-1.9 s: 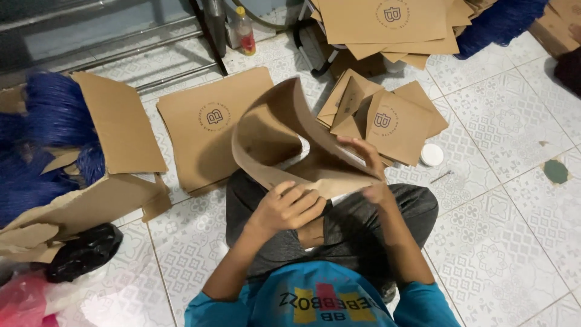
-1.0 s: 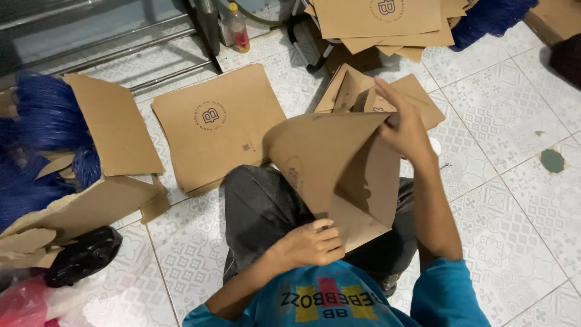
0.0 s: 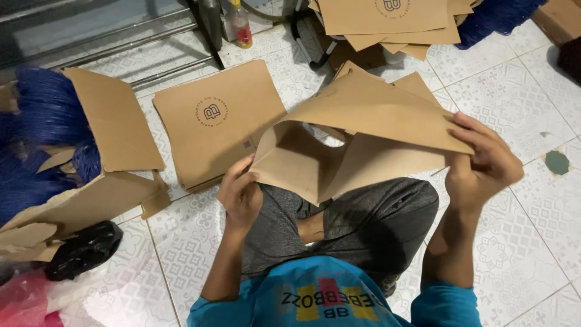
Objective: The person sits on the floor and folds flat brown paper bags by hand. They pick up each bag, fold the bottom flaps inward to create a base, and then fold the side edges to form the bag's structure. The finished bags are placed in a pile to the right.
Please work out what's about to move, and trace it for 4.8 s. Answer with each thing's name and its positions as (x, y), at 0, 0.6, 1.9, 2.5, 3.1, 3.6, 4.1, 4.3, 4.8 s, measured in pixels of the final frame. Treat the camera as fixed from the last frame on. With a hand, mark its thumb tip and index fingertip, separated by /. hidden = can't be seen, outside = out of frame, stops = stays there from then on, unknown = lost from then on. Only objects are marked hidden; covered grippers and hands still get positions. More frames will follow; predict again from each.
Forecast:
brown paper bag with logo: (354, 132) (347, 116) (348, 113) (348, 115) (314, 146) (333, 180) (311, 165) (313, 165) (343, 186)
left hand: (250, 173)/(255, 173) (265, 183)/(255, 185) (263, 189)/(250, 197) (253, 170)/(245, 176) (229, 141)/(214, 134) (295, 170)/(287, 165) (238, 149)/(213, 138) (234, 145)/(209, 132) (296, 162)/(311, 161)
right hand: (456, 139)/(454, 130) (457, 161)/(454, 146) (464, 171)/(461, 149) (465, 159)/(462, 134) (393, 159)/(397, 160) (338, 174)/(338, 167) (385, 151)/(388, 146) (385, 156)/(389, 147) (385, 175)/(383, 168)

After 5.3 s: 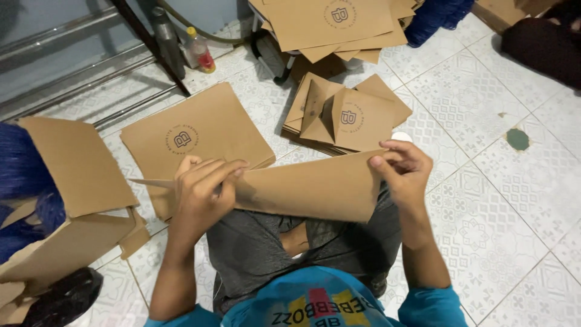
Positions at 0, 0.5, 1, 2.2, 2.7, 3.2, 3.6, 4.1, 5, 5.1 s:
brown paper bag with logo: (286, 188) (296, 188) (273, 181) (264, 185) (275, 179) (276, 179) (276, 178) (277, 175) (307, 170) (304, 170)
left hand: (240, 169)/(248, 168) (288, 177)/(293, 166) (292, 208)/(288, 221) (318, 203)/(326, 185) (344, 197)/(350, 187) (349, 188)/(357, 187) (347, 186)/(353, 190) (341, 180)/(348, 186) (209, 162)/(195, 155) (208, 164)/(190, 160)
right hand: (372, 157)/(382, 143) (366, 170)/(385, 163) (369, 190)/(385, 195) (351, 197)/(348, 194) (354, 197)/(351, 193) (360, 198)/(363, 197) (357, 198)/(364, 193) (359, 187)/(356, 186) (432, 139)/(423, 142) (429, 135)/(419, 138)

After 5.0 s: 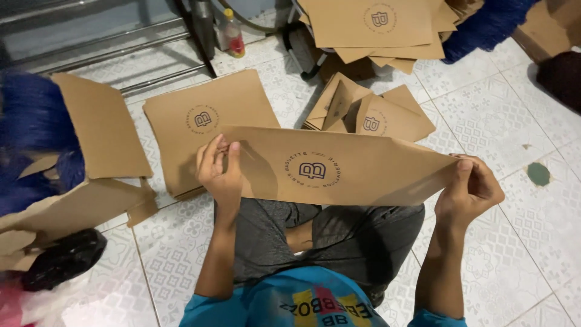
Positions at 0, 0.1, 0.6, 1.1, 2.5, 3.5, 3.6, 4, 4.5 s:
brown paper bag with logo: (331, 168) (329, 168) (324, 163) (366, 158) (365, 172) (365, 166) (365, 166) (354, 171) (346, 170)
left hand: (234, 145)/(222, 135) (233, 146)/(216, 140) (239, 151)/(228, 134) (284, 135)/(284, 128) (309, 172)/(305, 160) (288, 142)/(298, 142) (287, 139)/(296, 144) (291, 149)/(299, 152) (285, 144)/(295, 146)
right hand: (466, 157)/(454, 159) (464, 153)/(451, 154) (444, 125)/(431, 130) (488, 150)/(474, 152) (458, 178)/(458, 178) (463, 176)/(455, 173) (463, 174)/(454, 173) (436, 177)/(436, 171) (420, 172)/(419, 169)

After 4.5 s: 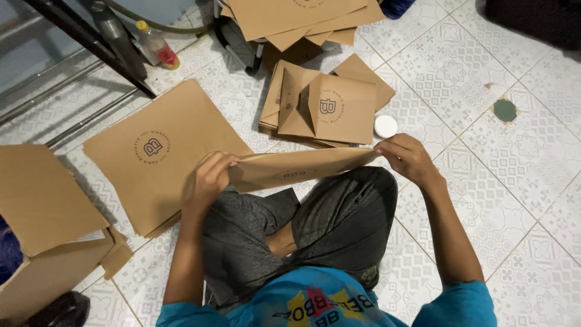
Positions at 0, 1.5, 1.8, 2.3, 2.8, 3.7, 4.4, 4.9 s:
left hand: (228, 159)/(239, 158) (246, 160)/(249, 155) (243, 160)/(249, 156) (239, 156)/(250, 157) (258, 161)/(259, 160) (277, 163)/(276, 160) (284, 163)/(287, 161) (292, 164)/(292, 162)
right hand: (376, 149)/(375, 146) (357, 152)/(353, 147) (360, 151)/(355, 149) (364, 150)/(363, 150) (350, 154)/(348, 152) (338, 155)/(339, 154) (323, 160)/(324, 156) (315, 161)/(317, 162)

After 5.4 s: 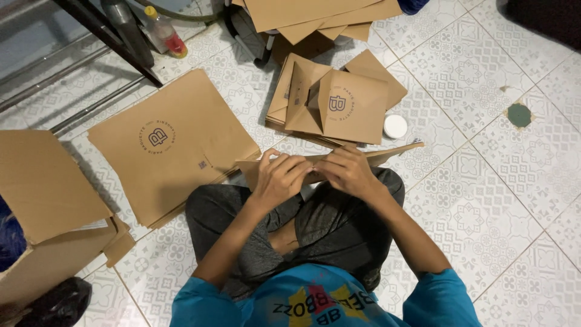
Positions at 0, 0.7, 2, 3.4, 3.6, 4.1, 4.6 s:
brown paper bag with logo: (318, 164) (319, 163) (154, 115) (180, 161) (187, 143) (207, 133) (220, 153)
left hand: (311, 165)/(312, 166) (258, 157)/(264, 154) (136, 149)/(139, 140) (142, 201)/(147, 199) (161, 184)/(160, 183) (217, 126)/(213, 121) (204, 144)/(186, 130)
right hand: (318, 166)/(317, 168) (391, 151)/(402, 156) (195, 166)/(191, 152) (210, 121)/(215, 122) (218, 117)/(221, 107) (267, 167)/(266, 160) (298, 160)/(297, 162)

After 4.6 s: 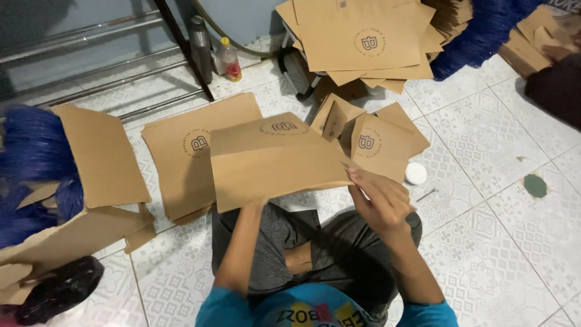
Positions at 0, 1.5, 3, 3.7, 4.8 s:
brown paper bag with logo: (277, 162) (321, 207) (356, 24) stops
brown paper bag with logo: (192, 159) (192, 159) (192, 159) (192, 159) (217, 156)
left hand: (255, 154)/(241, 140) (274, 201)/(272, 208) (206, 189)/(189, 184) (193, 197)/(172, 195) (170, 187)/(170, 186)
right hand: (349, 177)/(350, 178) (297, 195)/(293, 195) (368, 42)/(367, 44) (292, 108)/(293, 99) (279, 135)/(279, 136)

